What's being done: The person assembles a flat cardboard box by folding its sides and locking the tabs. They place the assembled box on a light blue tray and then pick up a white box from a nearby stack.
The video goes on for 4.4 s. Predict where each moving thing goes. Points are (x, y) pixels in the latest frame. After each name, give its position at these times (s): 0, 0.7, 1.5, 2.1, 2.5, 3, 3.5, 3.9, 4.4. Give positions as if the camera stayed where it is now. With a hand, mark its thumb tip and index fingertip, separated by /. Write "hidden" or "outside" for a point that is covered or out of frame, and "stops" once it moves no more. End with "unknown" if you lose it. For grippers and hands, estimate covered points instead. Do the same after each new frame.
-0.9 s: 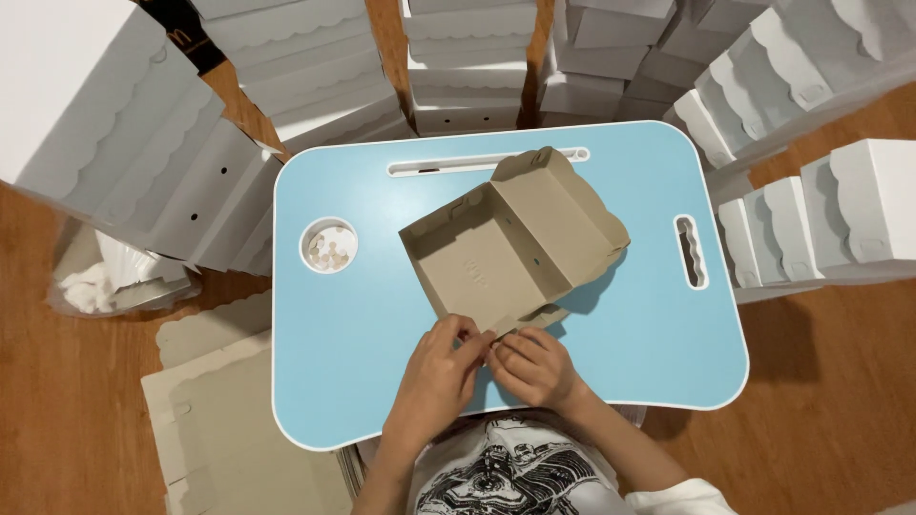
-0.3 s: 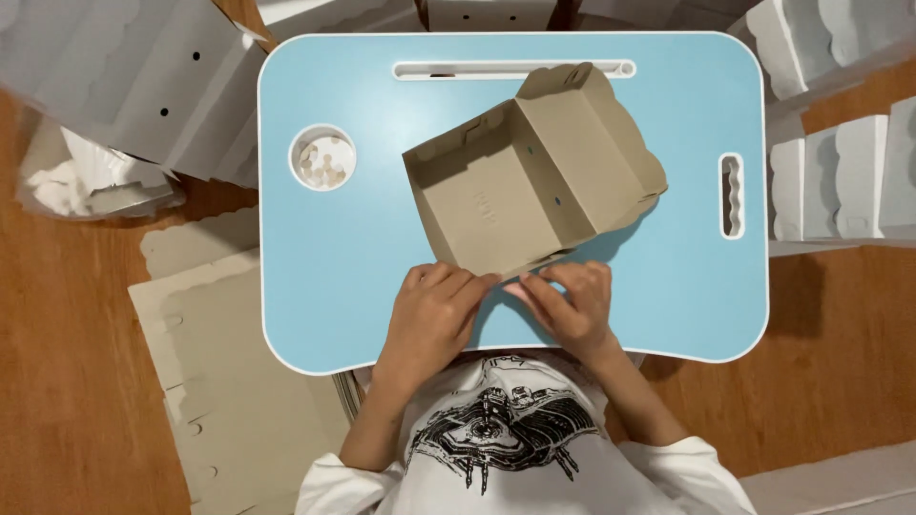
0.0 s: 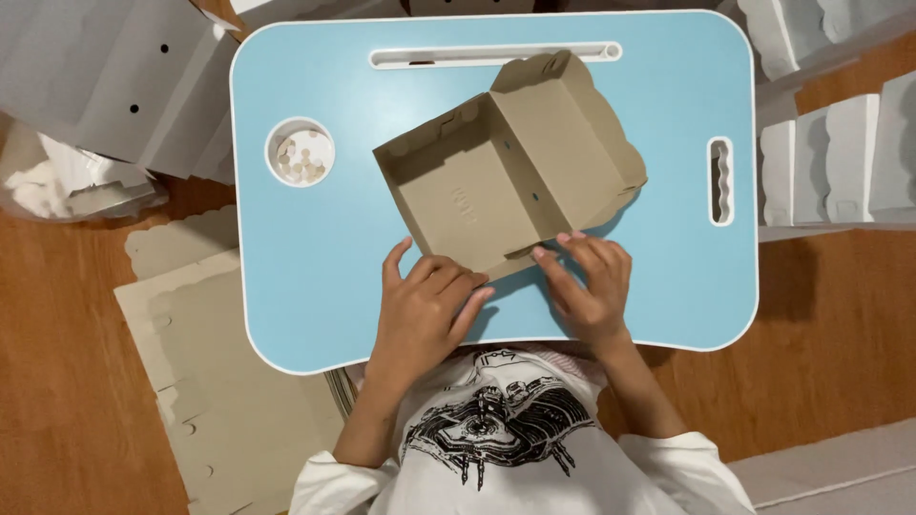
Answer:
cardboard box with white outside and brown inside: (508, 169) (490, 168) (496, 181) (483, 186) (489, 170) (508, 229) (502, 229) (491, 227) (548, 212)
left hand: (490, 289)/(483, 280) (527, 250)/(533, 240) (541, 286)/(533, 273) (398, 55)/(412, 55) (450, 27)/outside (404, 197)/(421, 178) (414, 288)/(440, 270) (420, 291)/(433, 269) (474, 271)/(457, 237)
right hand: (540, 256)/(537, 254) (544, 247)/(550, 264) (556, 239)/(548, 245) (630, 160)/(624, 132) (633, 113)/(635, 71) (626, 229)/(607, 207) (578, 292)/(567, 268) (537, 295)/(541, 265) (611, 289)/(650, 261)

